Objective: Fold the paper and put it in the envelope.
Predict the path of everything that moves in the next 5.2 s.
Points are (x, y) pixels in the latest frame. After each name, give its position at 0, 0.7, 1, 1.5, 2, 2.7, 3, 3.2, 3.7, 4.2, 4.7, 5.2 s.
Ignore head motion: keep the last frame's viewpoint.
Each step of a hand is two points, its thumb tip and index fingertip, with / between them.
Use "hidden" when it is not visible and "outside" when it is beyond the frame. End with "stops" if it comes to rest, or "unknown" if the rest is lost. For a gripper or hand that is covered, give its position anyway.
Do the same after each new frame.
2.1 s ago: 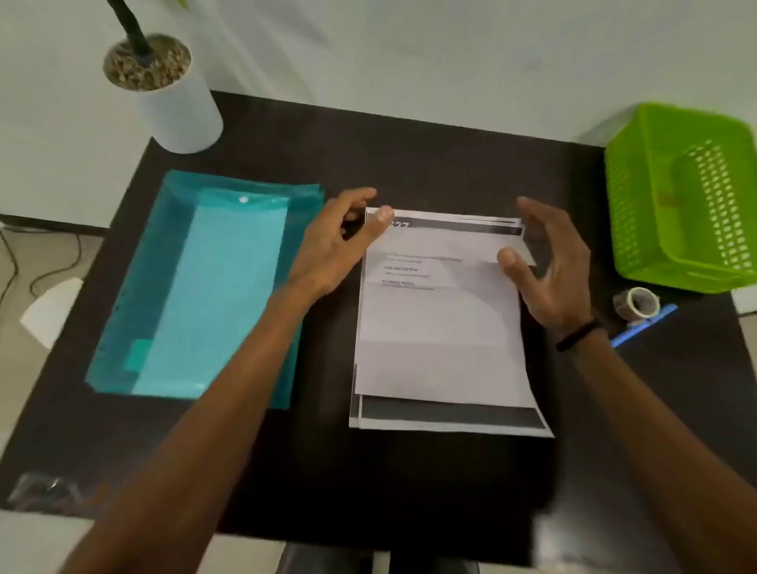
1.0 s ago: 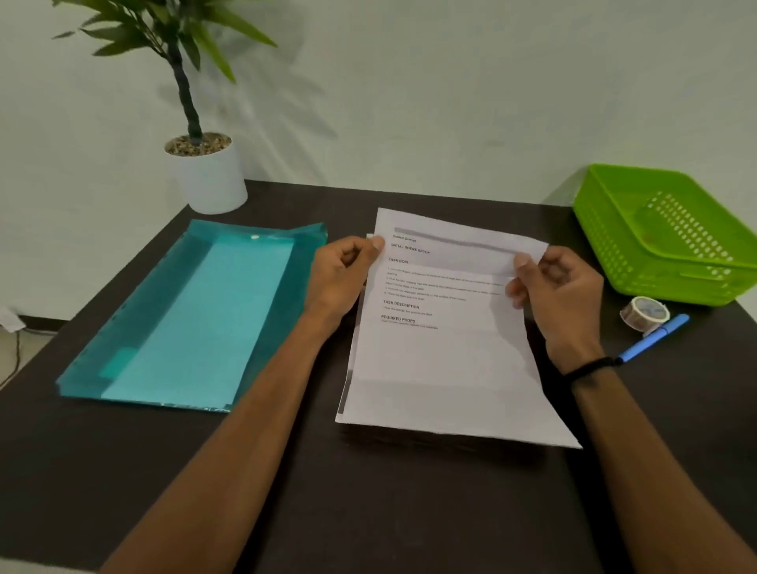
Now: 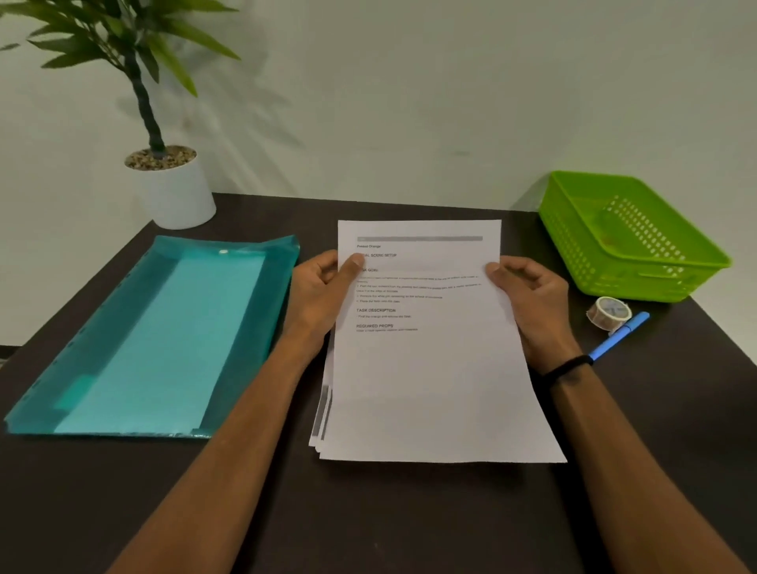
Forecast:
white printed sheet of paper: (428, 341) (433, 342) (426, 349) (415, 345) (421, 361) (405, 336) (411, 332) (416, 332) (426, 317) (428, 297) (416, 317) (423, 335)
left hand: (360, 259)/(361, 258) (350, 267)/(351, 255) (353, 268)/(354, 262) (379, 267)/(373, 251) (415, 287)/(412, 277) (357, 259)/(355, 263) (343, 252)/(342, 255) (332, 248)/(339, 251) (367, 267)/(368, 255) (325, 259)/(362, 267) (364, 264)/(360, 232) (425, 291)/(420, 284)
right hand: (487, 269)/(490, 265) (490, 274)/(481, 270) (503, 252)/(483, 267) (458, 285)/(470, 268) (430, 286)/(434, 273) (447, 276)/(449, 279) (474, 264)/(476, 267) (491, 251)/(491, 257) (476, 262)/(485, 250) (496, 275)/(478, 277) (463, 277)/(465, 264) (429, 290)/(430, 282)

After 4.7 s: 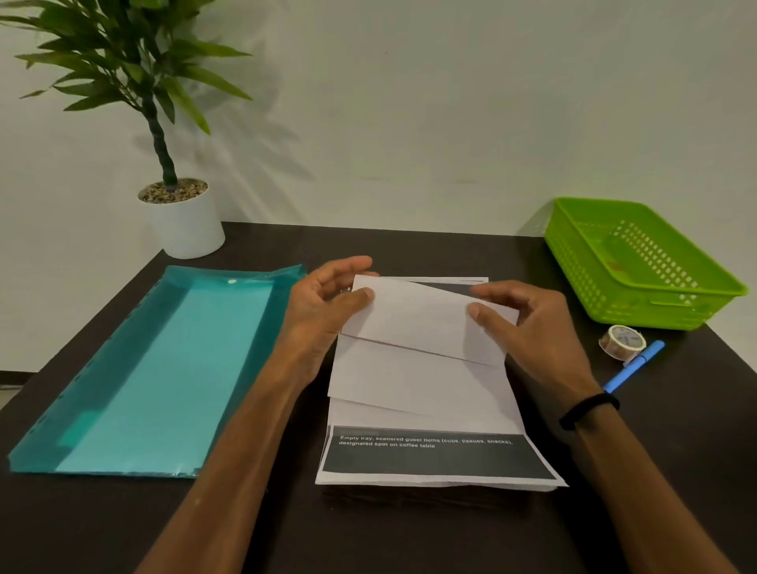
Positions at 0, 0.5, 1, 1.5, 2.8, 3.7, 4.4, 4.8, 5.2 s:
white printed sheet of paper: (426, 349) (433, 368) (424, 352) (416, 341) (423, 324) (424, 317) (432, 332) (425, 315) (410, 287)
left hand: (372, 295)/(368, 262) (434, 322)/(429, 314) (381, 299)/(380, 302) (354, 281)/(350, 283) (351, 265)/(391, 302) (416, 301)/(418, 290) (418, 315)/(409, 310) (367, 288)/(366, 288) (363, 283)/(359, 282)
right hand: (472, 307)/(474, 293) (439, 321)/(439, 312) (462, 307)/(466, 308) (498, 295)/(497, 295) (490, 295)/(484, 279) (451, 307)/(449, 294) (435, 322)/(438, 315) (486, 302)/(490, 307) (481, 291)/(502, 262)

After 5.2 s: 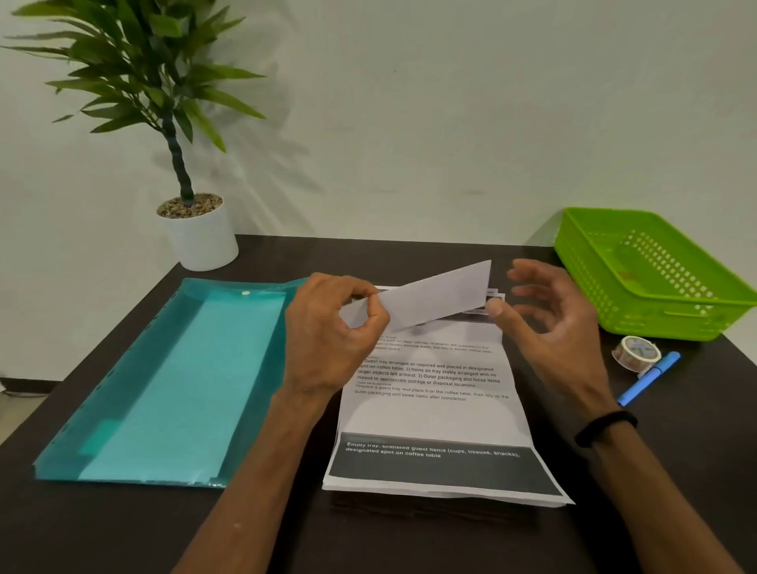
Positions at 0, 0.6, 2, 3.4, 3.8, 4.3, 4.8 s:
white printed sheet of paper: (420, 299) (437, 316) (426, 340) (416, 369) stops
teal plastic folder: (181, 380) (181, 380) (181, 380) (181, 380) (198, 394) (196, 394) (193, 391)
left hand: (374, 296)/(370, 294) (382, 302)/(381, 300) (402, 317)/(401, 308) (261, 330)/(228, 305) (262, 332)/(222, 269) (263, 334)/(208, 266) (180, 295)/(144, 289)
right hand: (491, 303)/(512, 274) (498, 305)/(505, 311) (468, 342)/(470, 331) (329, 354)/(341, 350) (249, 324)/(251, 313) (266, 297)/(271, 308) (267, 288)/(262, 293)

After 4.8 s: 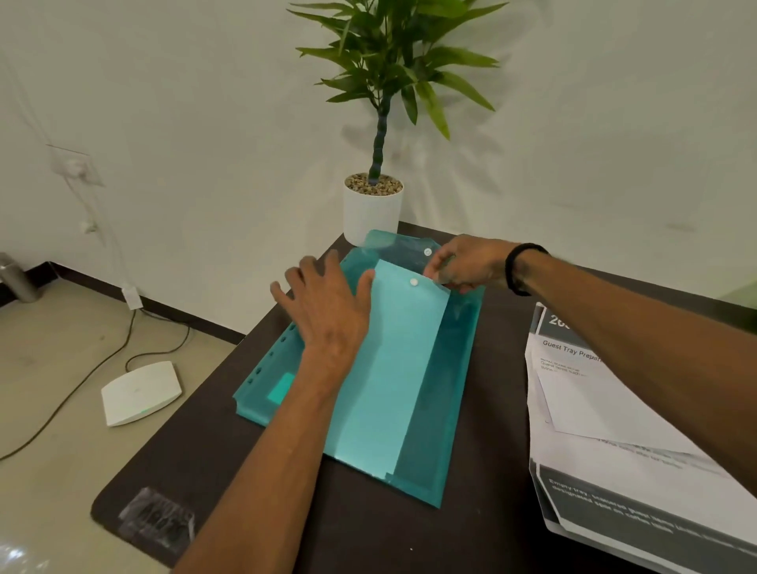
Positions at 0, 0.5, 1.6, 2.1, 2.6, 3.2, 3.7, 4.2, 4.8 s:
white envelope: (384, 367) (385, 367) (403, 340) (408, 354) (470, 260) (689, 184) outside outside outside
teal plastic folder: (369, 367) (371, 365) (376, 384) (375, 389) (376, 386) stops
left hand: (368, 270)/(331, 256) (336, 252)/(334, 267) (341, 276)/(335, 285) (404, 297)/(393, 276) (415, 305)/(398, 280) (494, 251)/(442, 224) (532, 327)/(525, 311) outside (739, 410)/(698, 389)
right hand: (440, 282)/(432, 286) (432, 276)/(434, 280) (463, 259)/(459, 263) (445, 265)/(445, 270) (532, 189)/(516, 179) (747, 248)/outside outside outside outside

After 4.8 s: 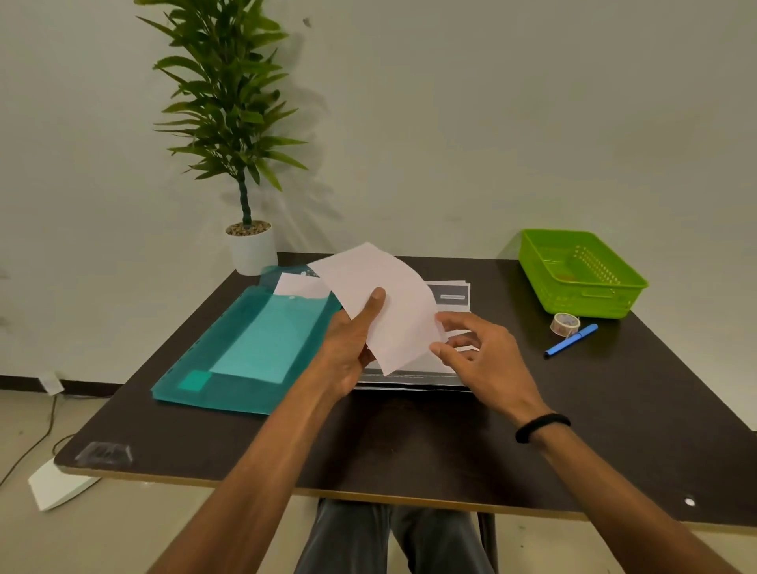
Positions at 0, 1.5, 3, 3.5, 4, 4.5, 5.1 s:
white envelope: (381, 302) (360, 308) (366, 306) (349, 312) (364, 301) (368, 339) (361, 344)
left hand: (383, 290)/(377, 288) (355, 338)/(328, 317) (341, 331)/(343, 327) (316, 317)/(342, 321) (368, 336)/(358, 305) (414, 375)/(401, 320) (399, 379)/(377, 295)
right hand: (431, 343)/(438, 314) (399, 344)/(397, 328) (400, 336)/(399, 334) (398, 344)/(397, 341) (406, 323)/(405, 325) (432, 319)/(436, 305) (429, 307)/(424, 312)

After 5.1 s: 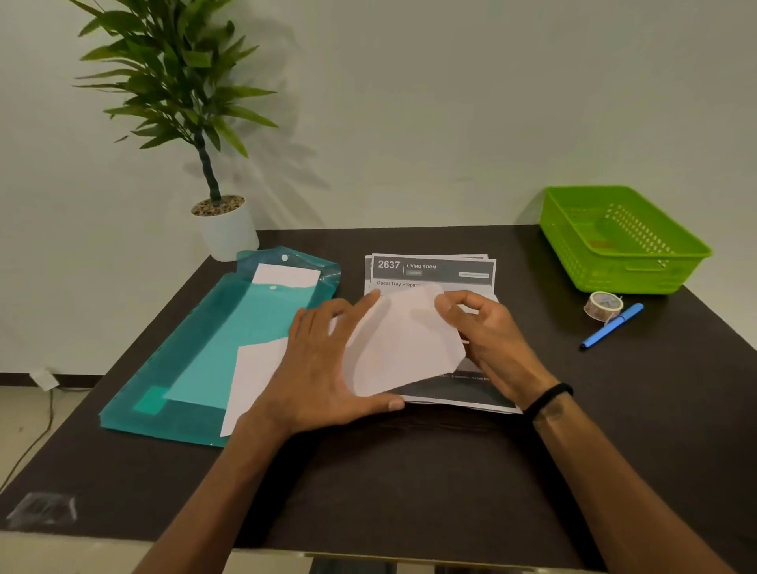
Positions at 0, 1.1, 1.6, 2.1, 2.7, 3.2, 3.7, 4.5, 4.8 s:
white printed sheet of paper: (453, 308) (453, 308) (453, 308) (453, 308) (453, 308) (453, 308) (453, 308) (445, 267) (445, 269)
white envelope: (352, 353) (326, 321) (341, 335) (340, 337) (356, 336) (360, 344) (346, 311) (327, 316) (332, 315)
left hand: (403, 399)/(370, 289) (386, 350)/(355, 269) (399, 370)/(382, 290) (395, 368)/(379, 294) (394, 371)/(376, 292) (391, 381)/(376, 290) (388, 348)/(380, 258) (352, 348)/(345, 267) (360, 345)/(337, 263)
right hand: (438, 302)/(431, 304) (436, 280)/(433, 263) (431, 322)/(432, 299) (430, 323)/(425, 295) (415, 330)/(416, 304) (423, 322)/(429, 304) (435, 301)/(437, 285) (436, 270)/(480, 271) (457, 277)/(483, 268)

